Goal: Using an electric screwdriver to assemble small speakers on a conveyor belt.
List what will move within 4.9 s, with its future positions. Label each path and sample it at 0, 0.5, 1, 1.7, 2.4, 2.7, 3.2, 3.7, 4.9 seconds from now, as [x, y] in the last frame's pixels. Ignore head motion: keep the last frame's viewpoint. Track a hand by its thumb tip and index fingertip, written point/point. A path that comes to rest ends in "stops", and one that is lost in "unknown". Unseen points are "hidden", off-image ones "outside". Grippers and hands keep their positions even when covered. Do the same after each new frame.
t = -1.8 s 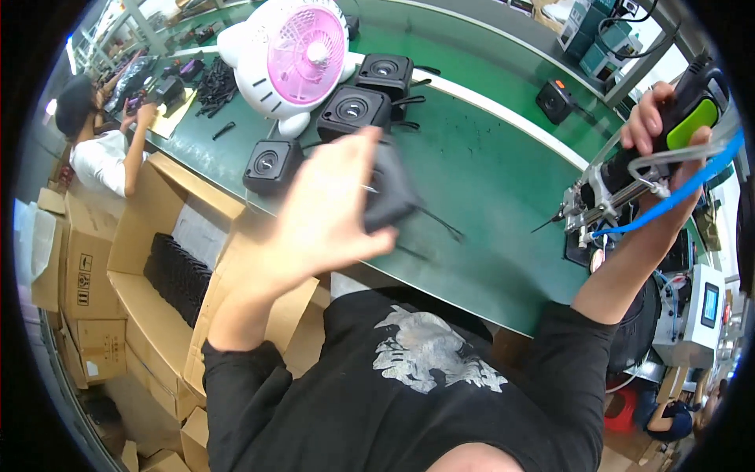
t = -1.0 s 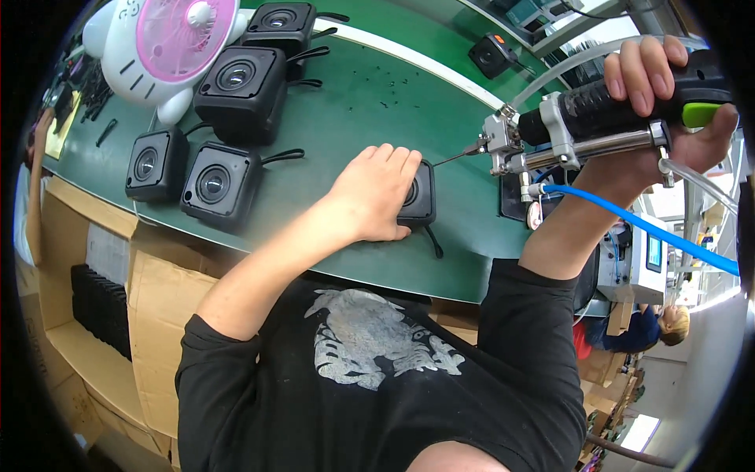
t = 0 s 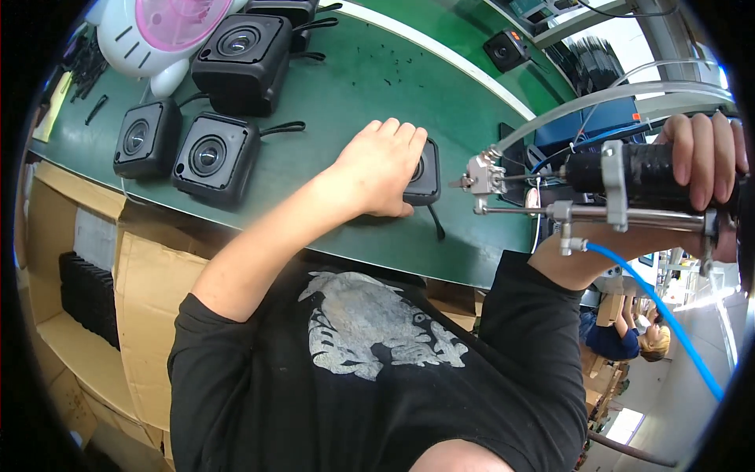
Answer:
black and green electric screwdriver: [631, 175] [603, 172] [634, 166] [582, 88] [622, 167] [603, 177] [575, 168] [645, 134] [641, 64]
small black speaker with strap: [416, 172] [418, 171] [435, 176] [427, 173] [426, 173] [429, 173] [425, 171] [430, 172] [489, 65]
left hand: [405, 204]/[416, 135] [406, 203]/[416, 138] [437, 207]/[442, 120] [413, 211]/[406, 133] [410, 211]/[410, 131] [411, 210]/[412, 135] [410, 210]/[409, 137] [410, 211]/[412, 124] outside
right hand: [732, 273]/[735, 177] [720, 242]/[682, 155] unknown

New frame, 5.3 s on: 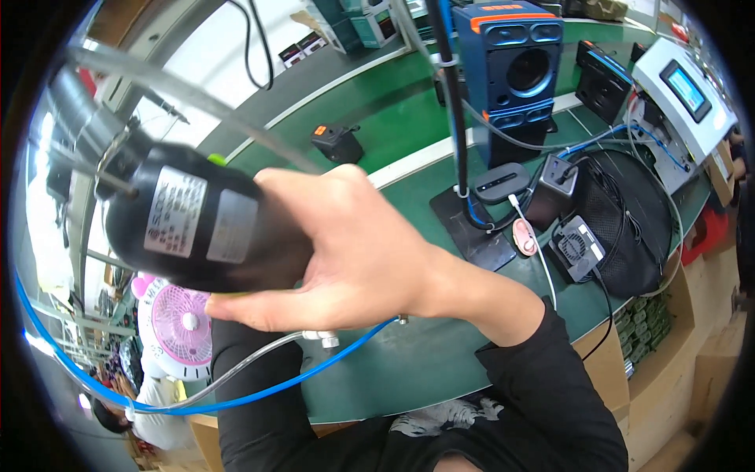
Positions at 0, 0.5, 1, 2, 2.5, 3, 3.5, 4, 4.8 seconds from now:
black and green electric screwdriver: [218, 224] [282, 183] [284, 219] [255, 274] [272, 295] [328, 347] [315, 381] [293, 376] [256, 329]
small black speaker with strap: hidden [251, 205] [339, 377] [357, 346] [361, 346] [356, 351] [359, 345] [371, 339] [365, 341]
left hand: [275, 195]/[260, 187] [269, 193]/[256, 176] [372, 335]/[373, 302] [396, 350]/[356, 304] [395, 348]/[357, 305] [396, 344]/[353, 299] [397, 345]/[354, 298] [421, 335]/[359, 287] [405, 352]/[359, 302]
right hand: [234, 313]/[264, 238] [247, 277]/[265, 204] [251, 196]/[258, 196] [104, 258]/[160, 240] [197, 268]/[221, 277] unknown

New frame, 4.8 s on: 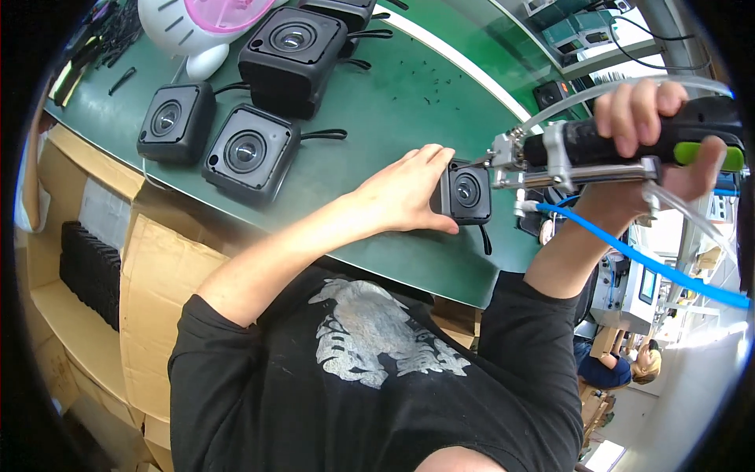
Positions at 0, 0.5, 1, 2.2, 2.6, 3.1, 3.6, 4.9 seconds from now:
black and green electric screwdriver: [613, 139] [652, 199] [622, 215] [657, 120] [671, 126] [671, 115] [671, 116] [639, 116]
small black speaker with strap: [464, 191] [464, 193] [461, 192] [534, 43] [541, 64] [547, 89] stops
left hand: [452, 229]/[450, 151] [450, 228]/[450, 152] [447, 226]/[449, 155] [497, 68]/[505, 31] outside [473, 26]/[472, 13] [480, 64]/[487, 51] [437, 212]/[439, 150]

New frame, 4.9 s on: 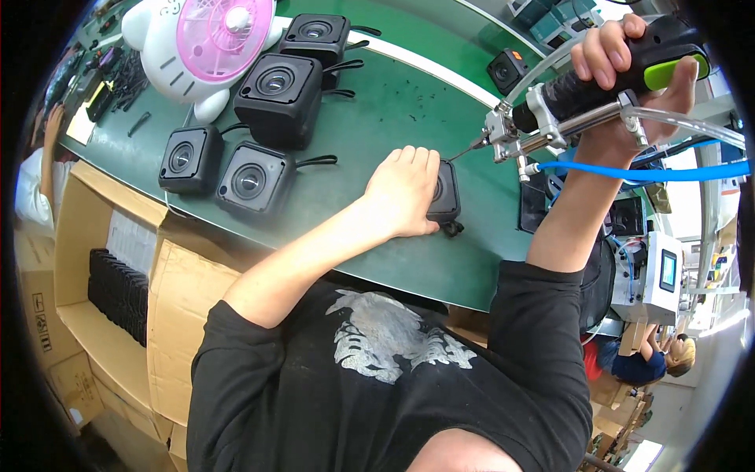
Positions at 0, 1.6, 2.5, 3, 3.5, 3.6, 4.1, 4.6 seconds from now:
black and green electric screwdriver: [596, 85] [589, 176] [595, 108] [552, 114] [606, 198] [604, 194] [570, 174] [652, 109]
small black speaker with strap: [438, 192] [440, 192] [443, 194] [444, 197] [447, 195] [446, 196] [442, 194] [454, 200]
left hand: [432, 221]/[426, 162] [433, 216]/[430, 164] [437, 228]/[427, 157] [438, 231]/[429, 160] [438, 230]/[429, 160] [438, 231]/[429, 161] [436, 227]/[427, 158] [434, 226]/[463, 163]
right hand: [700, 90]/[631, 34] [693, 216]/[634, 153] [724, 135]/[662, 59] [668, 111]/[592, 67] unknown

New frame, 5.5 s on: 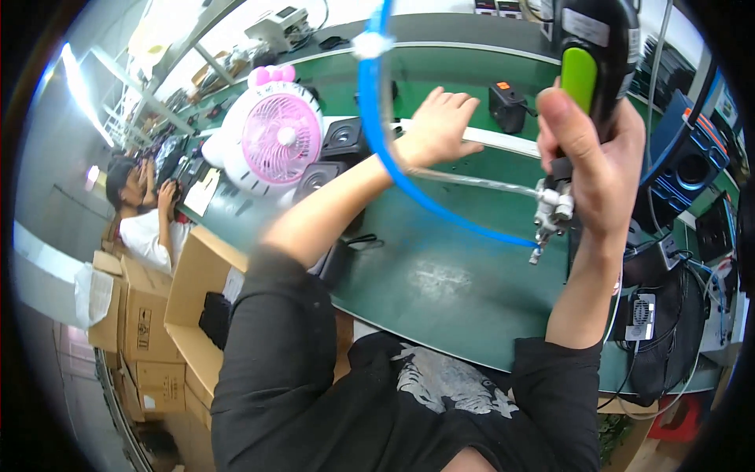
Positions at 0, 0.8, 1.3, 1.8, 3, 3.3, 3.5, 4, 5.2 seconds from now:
black and green electric screwdriver: [586, 83] [587, 92] [570, 104] [507, 155] [526, 242] [483, 248] [462, 264] [560, 156] [460, 260]
small black speaker with strap: [321, 183] [327, 190] [442, 276] [450, 269] [443, 272] [441, 271] [441, 270] [436, 279] [431, 280]
left hand: [470, 145]/[462, 100] [345, 207]/[303, 158] [428, 299]/[470, 237] [459, 299]/[454, 243] [458, 299]/[459, 237] [461, 297]/[456, 243] [462, 297]/[455, 242] [466, 304]/[453, 226] [463, 308]/[453, 237]
right hand: [527, 92]/[533, 91] [575, 77]/[556, 67] [595, 57]/[547, 37] [629, 67]/[485, 40] unknown

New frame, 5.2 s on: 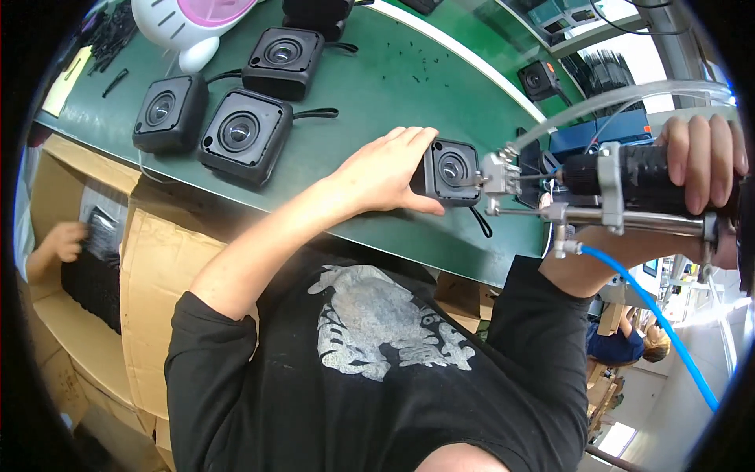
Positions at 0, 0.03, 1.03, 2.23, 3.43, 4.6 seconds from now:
black and green electric screwdriver: [631, 173] [631, 177] [688, 135] [651, 64] [651, 81] [615, 93]
small black speaker with strap: [447, 172] [448, 173] [457, 175] [536, 56] stops
small black speaker with strap: [421, 5] [421, 5] [421, 5] [443, 10] [438, 78] [452, 148]
left hand: [436, 210]/[431, 131] [436, 210]/[431, 131] [448, 222]/[458, 130] [445, 35]/outside [432, 91]/[438, 54] [430, 203]/[431, 137]

